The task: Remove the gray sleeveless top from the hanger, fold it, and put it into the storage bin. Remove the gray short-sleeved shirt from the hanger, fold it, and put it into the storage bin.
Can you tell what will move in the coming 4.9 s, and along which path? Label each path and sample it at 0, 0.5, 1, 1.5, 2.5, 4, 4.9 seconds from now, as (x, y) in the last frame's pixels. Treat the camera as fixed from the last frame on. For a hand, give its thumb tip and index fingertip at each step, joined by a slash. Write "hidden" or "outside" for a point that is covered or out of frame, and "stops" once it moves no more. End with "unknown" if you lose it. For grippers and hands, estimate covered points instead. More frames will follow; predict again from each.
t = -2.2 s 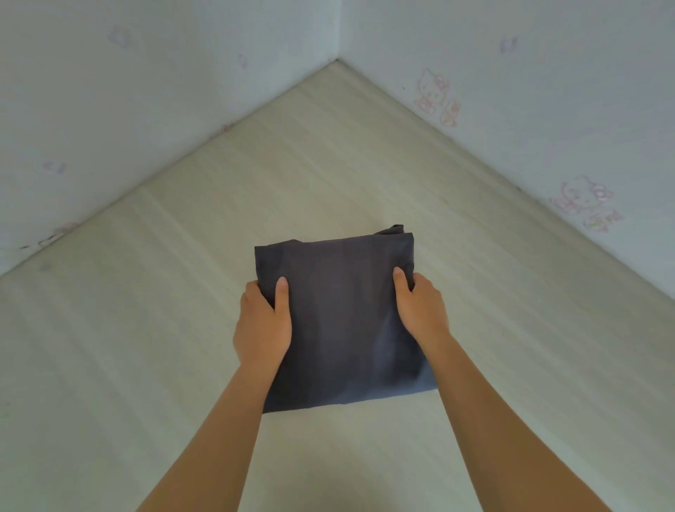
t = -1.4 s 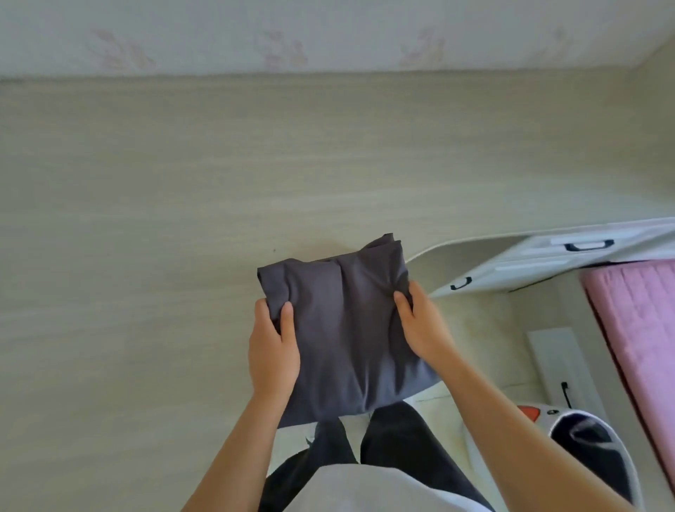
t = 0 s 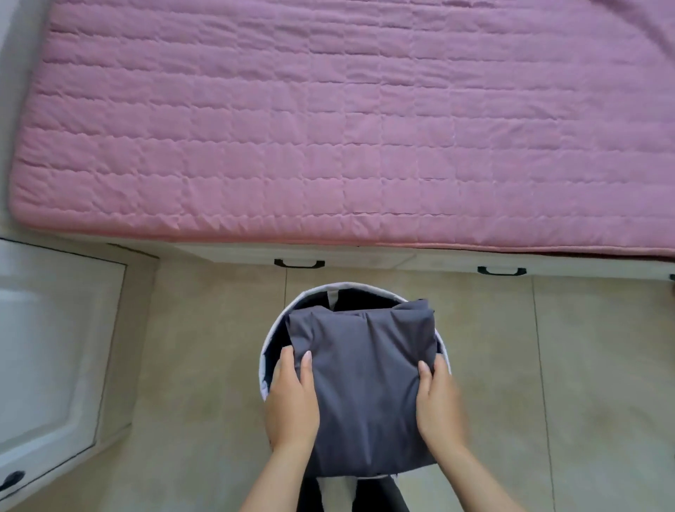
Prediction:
dark gray folded sleeveless top: (366, 389) (348, 368) (352, 370) hidden hidden hidden hidden
left hand: (305, 352)/(302, 354) (302, 331)/(298, 329) (308, 355)/(309, 354) unknown
right hand: (425, 363)/(423, 367) (396, 339)/(397, 345) (401, 356)/(403, 344) unknown

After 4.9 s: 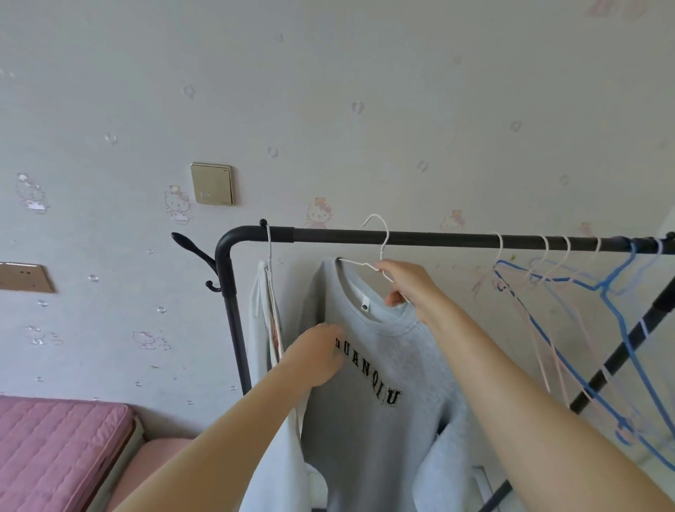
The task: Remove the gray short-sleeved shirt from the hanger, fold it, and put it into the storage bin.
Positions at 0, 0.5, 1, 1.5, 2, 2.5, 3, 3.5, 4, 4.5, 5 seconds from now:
gray short-sleeved shirt with black lettering: (374, 417) (419, 439) (428, 488) (410, 459) (379, 449) (327, 443) (342, 479) outside outside outside hidden
white wire hanger: (380, 280) (441, 326) (467, 376) (476, 396) (399, 321) (419, 316) (457, 338) (436, 346) (436, 346) (436, 346) hidden
left hand: (339, 346)/(345, 337) (375, 296)/(338, 267) (369, 324)/(369, 327) (343, 326)/(344, 338) (356, 334)/(357, 348) (345, 345)/(337, 360) (381, 359)/(353, 376) (429, 434)/(387, 435) outside outside unknown
right hand: (377, 265)/(380, 274) (436, 306)/(427, 323) (450, 344)/(467, 375) (485, 360)/(497, 403) (416, 295)/(409, 311) (426, 278)/(421, 281) (464, 307)/(451, 299) (484, 468)/(476, 466) outside unknown

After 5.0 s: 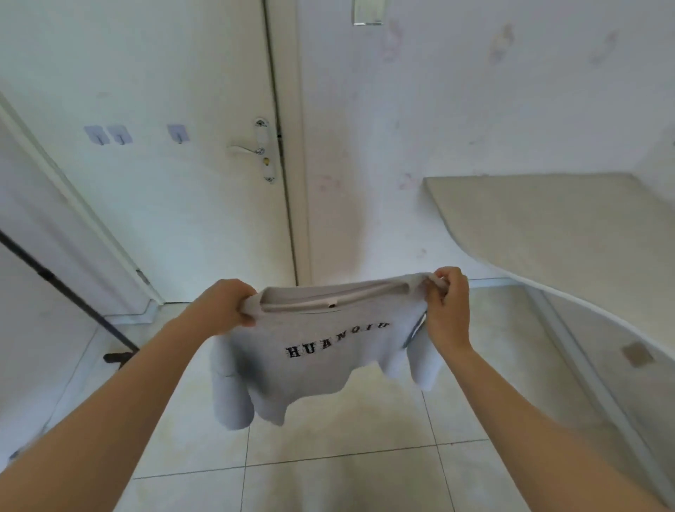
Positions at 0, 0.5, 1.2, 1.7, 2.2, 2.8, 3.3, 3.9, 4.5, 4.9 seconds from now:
gray short-sleeved shirt with black lettering: (327, 348) (524, 281) (602, 172) (638, 193) (624, 207) (603, 225) (597, 233) (597, 233) (597, 233) (592, 241)
left hand: (248, 321)/(242, 316) (434, 209)/(442, 210) (598, 66)/(603, 67) (642, 86)/(639, 95) (607, 133)/(604, 123) (569, 233)/(561, 227) (535, 238)/(531, 226) (558, 269)/(554, 265) (557, 278)/(563, 271) (559, 280)/(572, 270)
right hand: (432, 282)/(434, 282) (652, 243)/(646, 246) outside outside outside (622, 243)/(621, 234) (665, 289)/outside (623, 290)/(628, 277) (615, 300)/(609, 288) (614, 292)/(609, 284)

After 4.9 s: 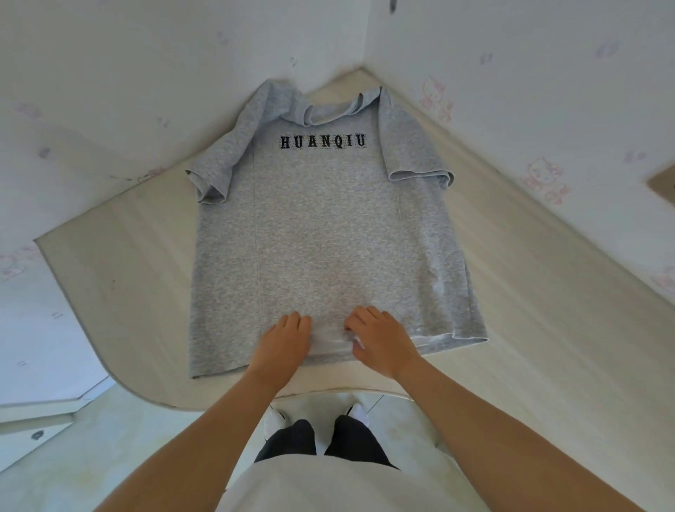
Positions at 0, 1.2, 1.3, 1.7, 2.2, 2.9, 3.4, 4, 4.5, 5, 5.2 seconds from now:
gray short-sleeved shirt with black lettering: (327, 234) (325, 270) (328, 271) (328, 271) (348, 246) (340, 235) (336, 220) (331, 211) (356, 230) (355, 222) (354, 212)
left hand: (289, 363)/(298, 343) (276, 315)/(275, 290) (268, 293)/(267, 268) (277, 197)/(293, 176) (316, 157)/(303, 115) (244, 163)/(221, 161) (209, 154)/(197, 151) (253, 125)/(250, 114) (287, 143)/(304, 140) (310, 108)/(319, 112) (306, 92)/(304, 101)
right hand: (359, 343)/(350, 332) (354, 287)/(345, 270) (344, 266)/(336, 251) (350, 181)/(346, 169) (388, 162)/(398, 121) (312, 124)/(305, 112) (297, 102)/(285, 100) (306, 98)/(297, 95) (350, 170)/(355, 178) (347, 184)/(354, 184) (362, 161)/(362, 161)

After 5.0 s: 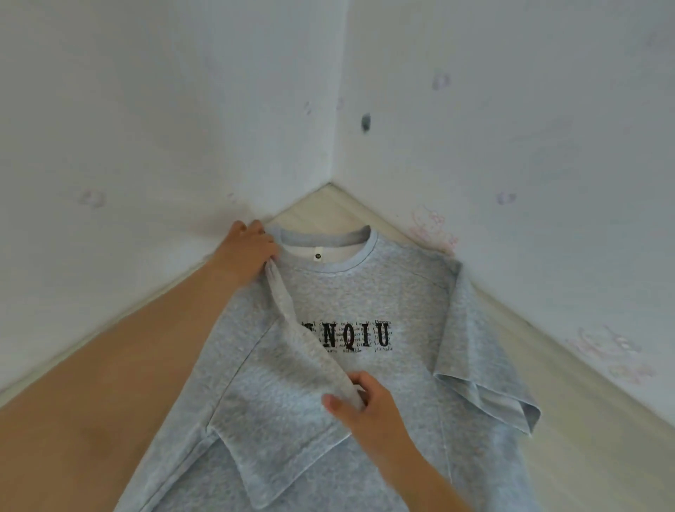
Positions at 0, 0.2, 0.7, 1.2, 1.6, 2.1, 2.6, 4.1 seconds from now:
gray short-sleeved shirt with black lettering: (337, 422) (335, 415) (345, 404) (356, 417) (370, 473) outside outside (356, 421)
left hand: (263, 255)/(277, 256) (255, 234)/(254, 246) (254, 254)/(240, 250) (251, 333)/(250, 302) outside outside outside (321, 384)/(293, 340)
right hand: (321, 403)/(333, 397) (344, 371)/(344, 365) (360, 318)/(375, 327) (364, 342)/(390, 354) (388, 404)/(382, 396) outside outside (380, 316)/(401, 295)

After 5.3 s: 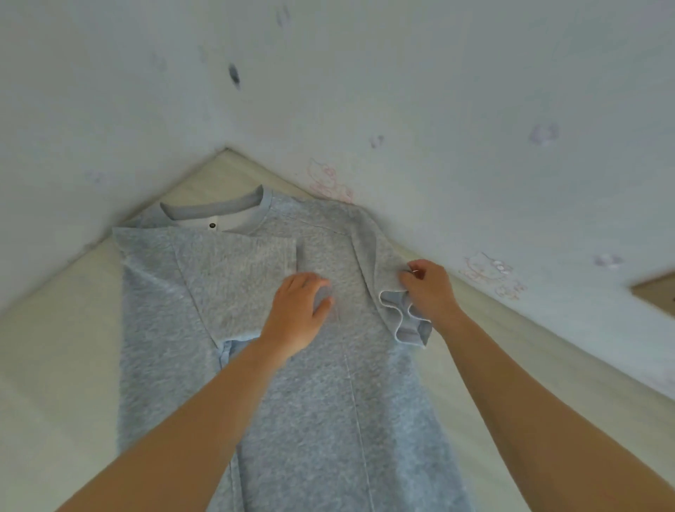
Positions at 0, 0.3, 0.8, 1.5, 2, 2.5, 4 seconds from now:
gray short-sleeved shirt with black lettering: (280, 380) (276, 361) (297, 358) (251, 362) (232, 364) (228, 394) outside
left hand: (332, 297)/(329, 277) (431, 293)/(407, 255) (366, 196)/(367, 199) (226, 264)/(213, 264) (163, 256)/(145, 272) (161, 294)/(149, 288) outside
right hand: (404, 273)/(399, 276) (423, 240)/(409, 241) (386, 314)/(388, 292) (294, 347)/(303, 309) (239, 370)/(247, 325) (267, 451)/(279, 370) outside

